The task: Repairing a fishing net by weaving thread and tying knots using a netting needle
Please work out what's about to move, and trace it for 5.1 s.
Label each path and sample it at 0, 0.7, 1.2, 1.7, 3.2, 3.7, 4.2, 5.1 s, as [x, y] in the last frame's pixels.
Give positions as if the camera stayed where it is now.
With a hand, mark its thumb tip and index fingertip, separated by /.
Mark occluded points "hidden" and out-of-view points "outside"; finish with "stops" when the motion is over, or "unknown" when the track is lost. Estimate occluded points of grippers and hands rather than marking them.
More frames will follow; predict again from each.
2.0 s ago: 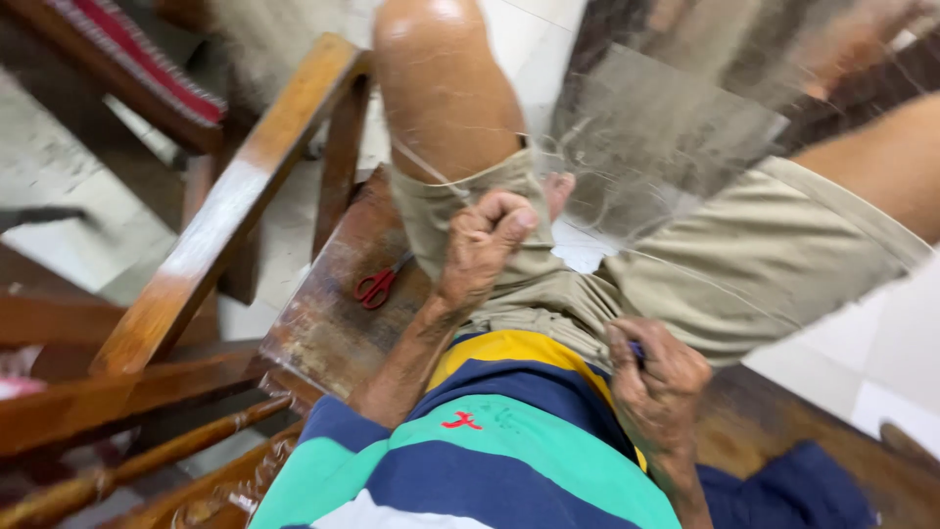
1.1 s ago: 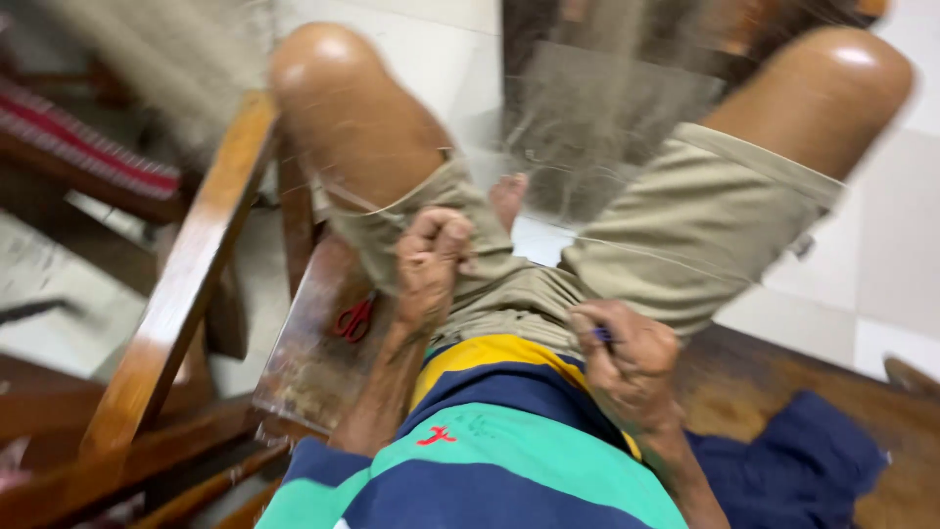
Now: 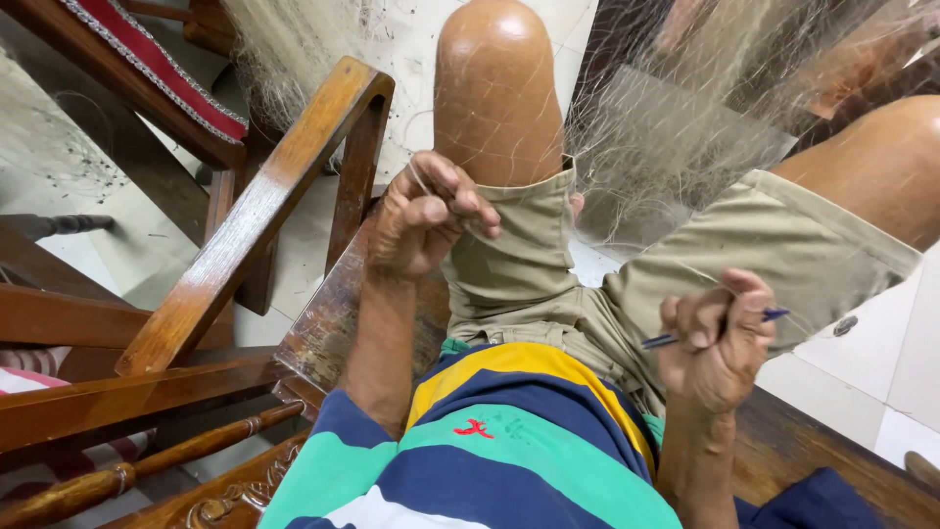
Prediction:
blue netting needle: [714, 328] [875, 315] outside outside [842, 397] [913, 374] outside [725, 186]
translucent fishing net: [676, 118] [685, 117] [699, 112] [725, 107] [681, 132] [673, 131] [662, 125] [652, 123]
white cord with small weight: [429, 188] [590, 212] [605, 90] [610, 181] [571, 220] [560, 236] [554, 234] [544, 236]
left hand: [443, 201]/[450, 180] [443, 111]/[459, 100] [440, 35]/[462, 49] [463, 53]/[489, 51] [595, 224]/[621, 228] [596, 265]/[610, 255] [600, 256]/[613, 256] [588, 237]/[602, 225]
right hand: [757, 297]/[733, 273] outside/[895, 266] unknown

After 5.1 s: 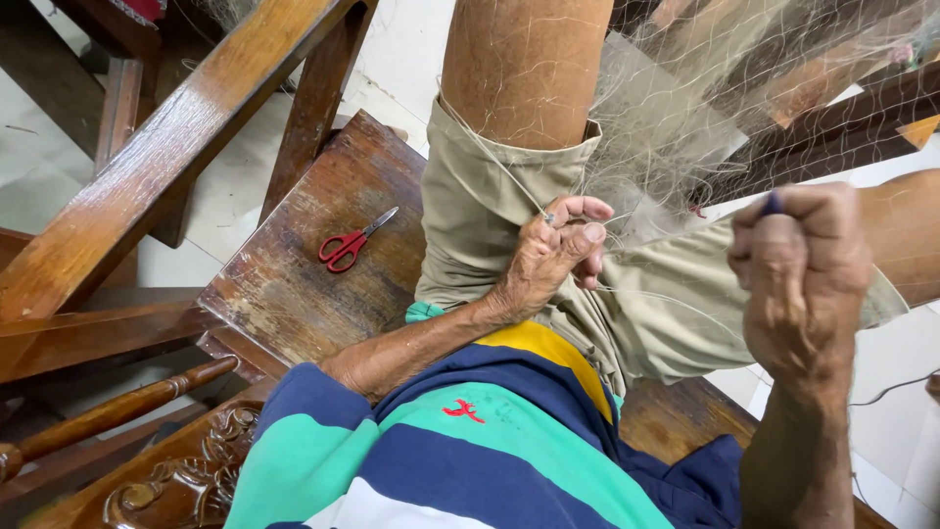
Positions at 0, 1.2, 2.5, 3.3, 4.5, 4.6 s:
blue netting needle: [771, 206] [641, 203] [638, 163] [610, 205] hidden hidden
translucent fishing net: [690, 118] [699, 110] [703, 84] [707, 83] [693, 104] [692, 105]
left hand: [599, 229]/[609, 216] [593, 229]/[605, 233] [593, 230]/[601, 236] [579, 229]/[589, 233] stops
right hand: [774, 226]/[757, 214] [662, 217]/[647, 190] [665, 139]/[658, 150] [620, 186]/[635, 197] [634, 197]/[613, 179] [613, 207]/[605, 189]

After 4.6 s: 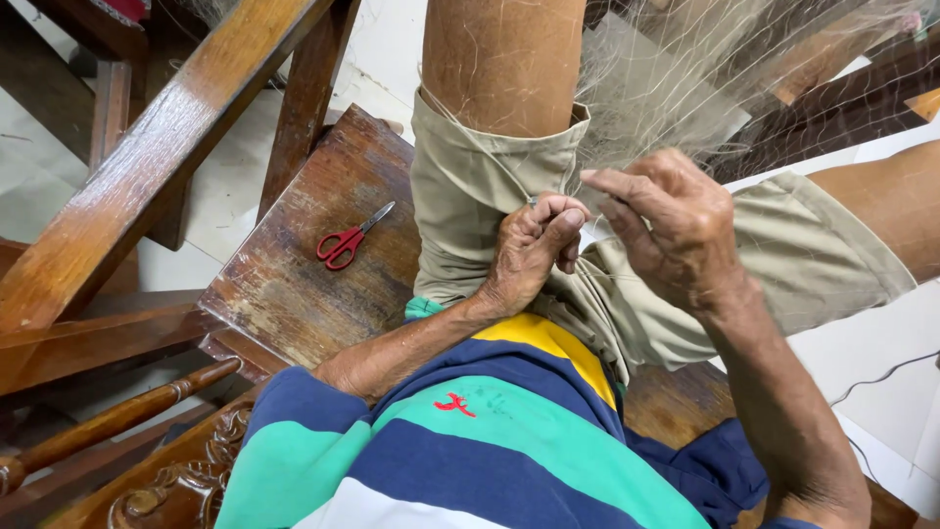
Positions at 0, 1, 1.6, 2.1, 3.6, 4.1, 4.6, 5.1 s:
blue netting needle: hidden [627, 209] hidden hidden [642, 339] [726, 405] [826, 483] [743, 416]
translucent fishing net: [683, 88] [688, 81] [685, 92] [693, 124] [701, 128] [701, 127] [690, 123] [678, 120]
white cord with small weight: [532, 201] [550, 198] [530, 195] [522, 218] [500, 210] [504, 204] [528, 197] [522, 201]
left hand: [575, 214]/[584, 224] [580, 215]/[592, 220] [575, 220]/[584, 228] [585, 249]/[593, 250] [548, 208]/[551, 203] [543, 211]/[564, 219] [560, 226]/[572, 231] [564, 237]/[561, 247]
right hand: [605, 197]/[597, 179] [646, 226]/[664, 222] [676, 217]/[675, 207] [634, 339]/[624, 334] [639, 346]/[626, 331] [763, 413]/[746, 399] [862, 524]/[836, 482] [763, 436]/[754, 424]

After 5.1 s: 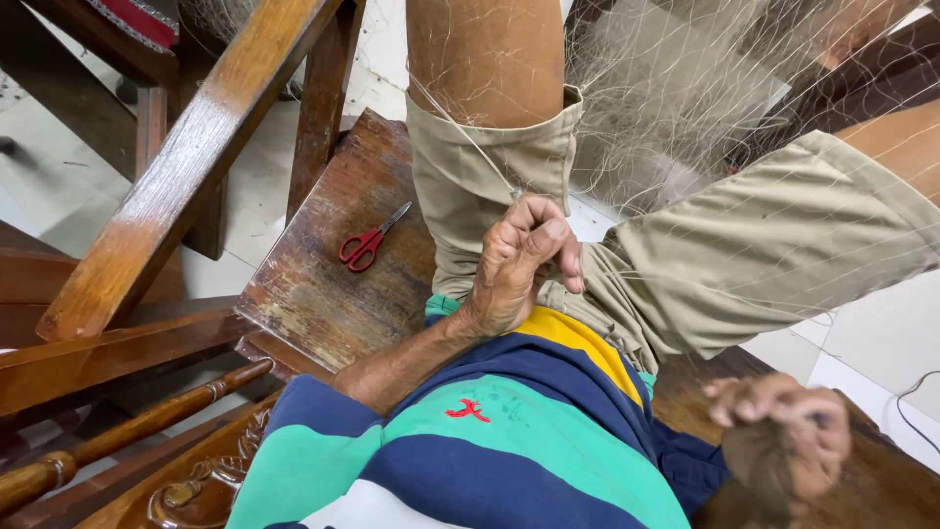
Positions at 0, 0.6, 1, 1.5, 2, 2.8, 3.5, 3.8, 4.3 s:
blue netting needle: [773, 409] [673, 335] [643, 292] [635, 221] [651, 210] [647, 211] [629, 203] [615, 211] [613, 210]
white cord with small weight: [517, 193] [524, 202] [526, 212] [538, 216] [537, 214] [520, 213] [507, 206] [513, 209] [508, 203]
left hand: [562, 226]/[561, 237] [576, 225]/[580, 230] [587, 234]/[595, 240] [605, 258]/[612, 262] [593, 241]/[599, 232] [576, 228]/[587, 219] [535, 218]/[554, 226] [537, 219]/[555, 233] [541, 212]/[564, 227]
right hand: [792, 430]/[780, 418] [694, 321]/[678, 319] [656, 266]/[642, 264] [637, 217]/[620, 212] [654, 209]/[642, 204] [646, 211]/[641, 202] [627, 207]/[628, 203] [613, 212]/[614, 210] [611, 211]/[611, 210]

